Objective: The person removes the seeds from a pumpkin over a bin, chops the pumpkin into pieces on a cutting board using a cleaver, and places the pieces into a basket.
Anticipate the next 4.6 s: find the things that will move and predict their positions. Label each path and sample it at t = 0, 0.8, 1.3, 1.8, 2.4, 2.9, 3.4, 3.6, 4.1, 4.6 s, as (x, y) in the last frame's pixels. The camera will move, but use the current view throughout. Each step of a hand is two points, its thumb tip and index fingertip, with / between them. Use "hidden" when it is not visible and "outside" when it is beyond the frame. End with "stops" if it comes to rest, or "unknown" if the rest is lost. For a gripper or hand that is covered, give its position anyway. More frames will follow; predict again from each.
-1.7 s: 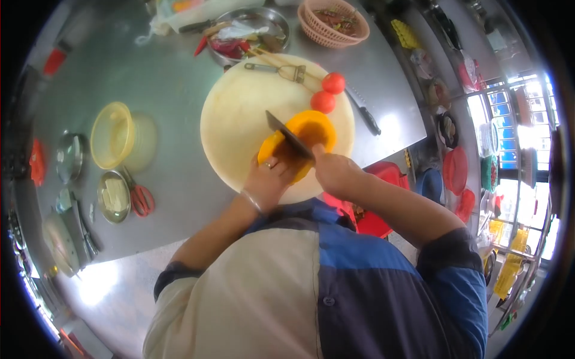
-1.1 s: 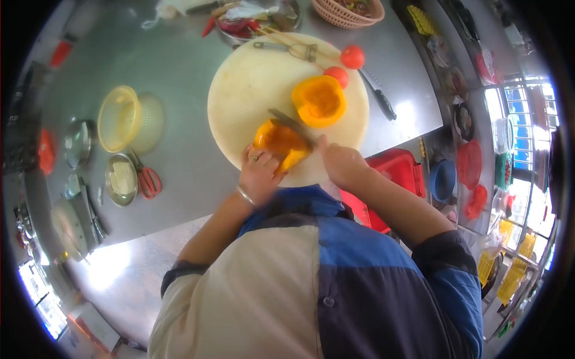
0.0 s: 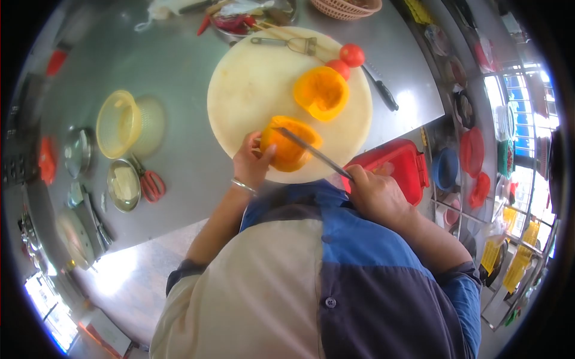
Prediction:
cleaver: (314, 153) (300, 143) (270, 133) (309, 130) (286, 144) (266, 136) (242, 127) (245, 130) (291, 120) (299, 124)
pumpkin piece: (290, 144) (291, 144) (280, 150) (264, 144) (264, 143) (262, 143) (254, 142) (252, 142) (244, 128) (256, 138)
left hand: (273, 147)/(262, 135) (272, 145)/(263, 145) (269, 145)/(262, 143) (253, 145)/(240, 130) (251, 145)/(239, 138) (250, 146)/(238, 144) (245, 146)/(234, 148) (243, 144)/(228, 135) (240, 146)/(225, 136) (141, 137)/(127, 127)
right hand: (356, 185)/(353, 176) (344, 177)/(342, 168) (311, 158)/(309, 149) (347, 158)/(344, 150) (332, 169)/(330, 162) (312, 162)/(309, 154) (283, 147)/(282, 138) (282, 148)/(283, 142) (320, 147)/(320, 131) (329, 151)/(326, 137)

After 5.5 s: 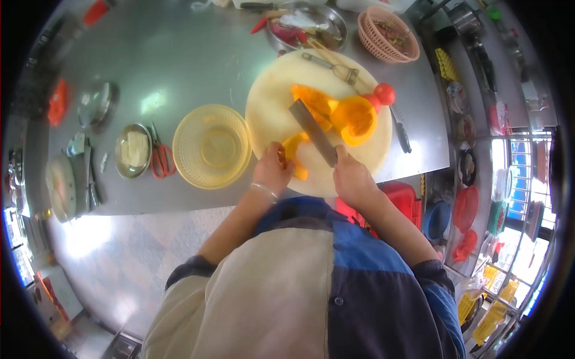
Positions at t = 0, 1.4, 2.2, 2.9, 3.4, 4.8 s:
cleaver: (314, 132) (302, 145) (299, 156) (310, 146) (292, 149) (285, 160)
pumpkin piece: (293, 153) (296, 156) (291, 161) (289, 155) (287, 158) (278, 164)
left hand: (289, 161)/(282, 149) (290, 159)/(288, 145) (291, 164)/(285, 160) (291, 165)/(287, 152) (290, 166)/(289, 154) (279, 169)/(281, 163)
right hand: (341, 168)/(337, 156) (341, 172)/(337, 163) (341, 172)/(337, 165) (347, 173)/(343, 164) (330, 175)/(327, 168) (324, 185)/(321, 177)

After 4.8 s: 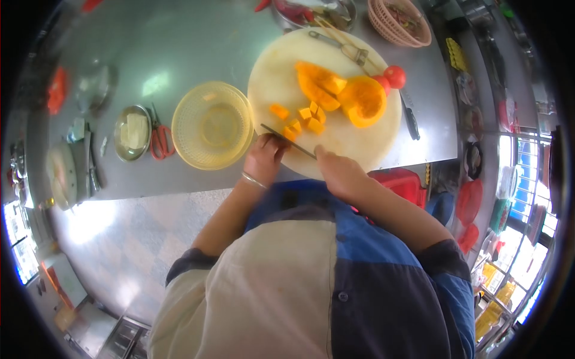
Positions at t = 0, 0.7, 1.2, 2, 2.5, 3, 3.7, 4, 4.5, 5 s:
cleaver: (288, 141) (347, 168) (311, 153) (358, 159) (369, 149) (350, 134) (316, 118) (304, 125) (294, 130) (292, 131)
pumpkin wedge: (317, 92) (317, 92) (317, 92) (317, 92) (329, 109) (311, 134) (305, 137) (307, 134) (297, 140) (294, 145)
pumpkin chunks: (303, 120) (319, 121) (311, 121) (212, 126) stops
left hand: (282, 150)/(284, 144) (315, 138)/(317, 109) (316, 135)/(316, 118) (310, 97)/(295, 78) (323, 110)/(319, 95) (303, 142)/(295, 133) (296, 150)/(288, 148) (296, 150)/(289, 147) (291, 154)/(285, 152) (288, 152)/(283, 152)
right hand: (329, 168)/(326, 160) (346, 198)/(348, 187) (297, 177)/(303, 167) (351, 200)/(357, 185) (372, 187)/(373, 175) (369, 170)/(370, 156) (344, 149)/(342, 141) (337, 159)/(334, 150) (326, 162)/(326, 154) (324, 170)/(327, 158)

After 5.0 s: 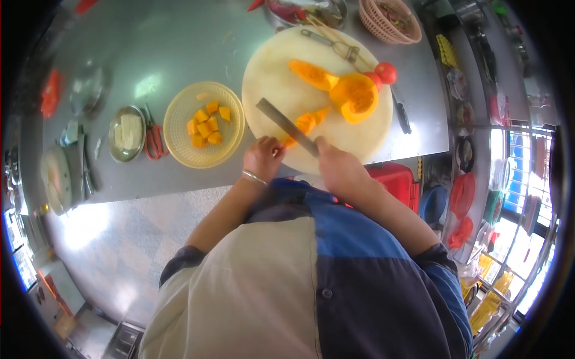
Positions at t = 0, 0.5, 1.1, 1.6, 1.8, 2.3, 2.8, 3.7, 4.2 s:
cleaver: (287, 127) (333, 145) (297, 142) (331, 131) (367, 155) (358, 143) (312, 124) (323, 109) (311, 113)
pumpkin wedge: (313, 74) (313, 74) (313, 74) (313, 74) (313, 74) (302, 89) (306, 129) (317, 123) (308, 126)
pumpkin chunks: (311, 120) (301, 131) (289, 110) hidden hidden hidden hidden hidden hidden
left hand: (283, 148)/(278, 148) (296, 145)/(298, 121) (295, 128)/(296, 105) (241, 83)/(245, 57) (282, 82)/(290, 57) (284, 100)/(283, 87) (289, 134)/(282, 121) (309, 131)/(301, 119) (294, 137)/(286, 127)
right hand: (320, 163)/(322, 152) (343, 179)/(347, 166) (285, 167)/(289, 158) (322, 169)/(325, 158) (354, 189)/(358, 177) (356, 179)/(359, 167) (334, 170)/(340, 152) (346, 144)/(342, 136) (332, 150)/(331, 141)

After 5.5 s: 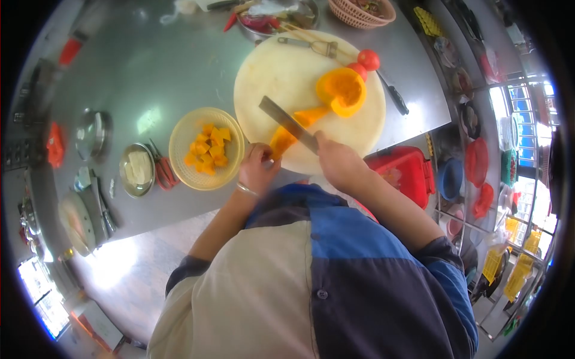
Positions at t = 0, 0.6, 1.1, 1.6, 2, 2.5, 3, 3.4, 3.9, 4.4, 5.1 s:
cleaver: (289, 125) (283, 120) (274, 128) (271, 129) (266, 138) (345, 146) (303, 152) (245, 146) (349, 150) (312, 150) (395, 130)
pumpkin wedge: (284, 139) (277, 141) (273, 146) (274, 145) (270, 150) hidden hidden hidden hidden hidden hidden
pumpkin chunks: (310, 116) (310, 116) (310, 116) (310, 116) (310, 116) (291, 124) (292, 113) (194, 124) hidden hidden hidden
left hand: (277, 158)/(270, 151) (274, 158)/(266, 150) (271, 159)/(264, 152) (275, 152)/(269, 147) (274, 156)/(268, 151) (286, 154)/(283, 126) (305, 140)/(307, 117) (231, 135)/(224, 117) (312, 120)/(311, 99) (315, 124)/(314, 117) (336, 119)/(317, 94)
right hand: (319, 162)/(320, 143) (313, 147)/(312, 141) (305, 154)/(304, 142) (303, 159)/(302, 146) (300, 163)/(299, 153) (341, 177)/(344, 167) (292, 174)/(296, 169) (254, 177)/(254, 168) (340, 179)/(343, 170) (308, 173)/(310, 166) (387, 166)/(389, 155)

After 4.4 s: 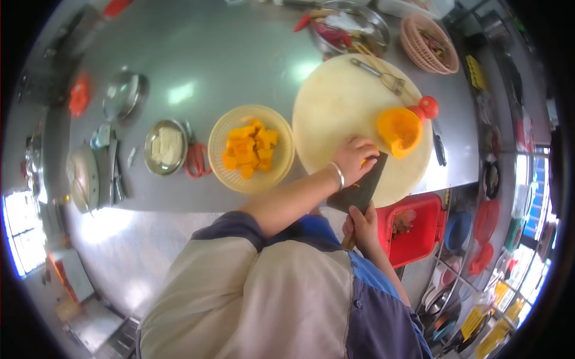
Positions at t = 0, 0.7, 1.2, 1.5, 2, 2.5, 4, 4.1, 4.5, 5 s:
cleaver: (361, 184) (442, 188) (439, 205) (419, 186) (405, 168) (387, 141) (389, 167) (389, 166) (382, 163) (359, 136)
pumpkin half: (400, 132) (401, 134) (382, 151) (378, 158) (375, 157) (368, 152) (359, 156) (358, 154) (359, 159) (351, 144)
left hand: (371, 159)/(373, 153) (390, 159)/(378, 129) (377, 143)/(374, 123) (369, 152)/(366, 132) (367, 150)/(356, 141) (360, 141)/(348, 132) (349, 154)/(340, 149) (349, 154)/(340, 148) (350, 156)/(341, 150) (342, 145)/(334, 146)
right hand: (351, 205)/(354, 198) (425, 219)/(429, 209) (432, 233)/(435, 223) (426, 219)/(429, 213) (419, 206)/(420, 198) (405, 180)/(404, 172) (411, 212)/(411, 201) (409, 211)/(410, 200) (403, 207)/(403, 195) (381, 175)/(381, 167)

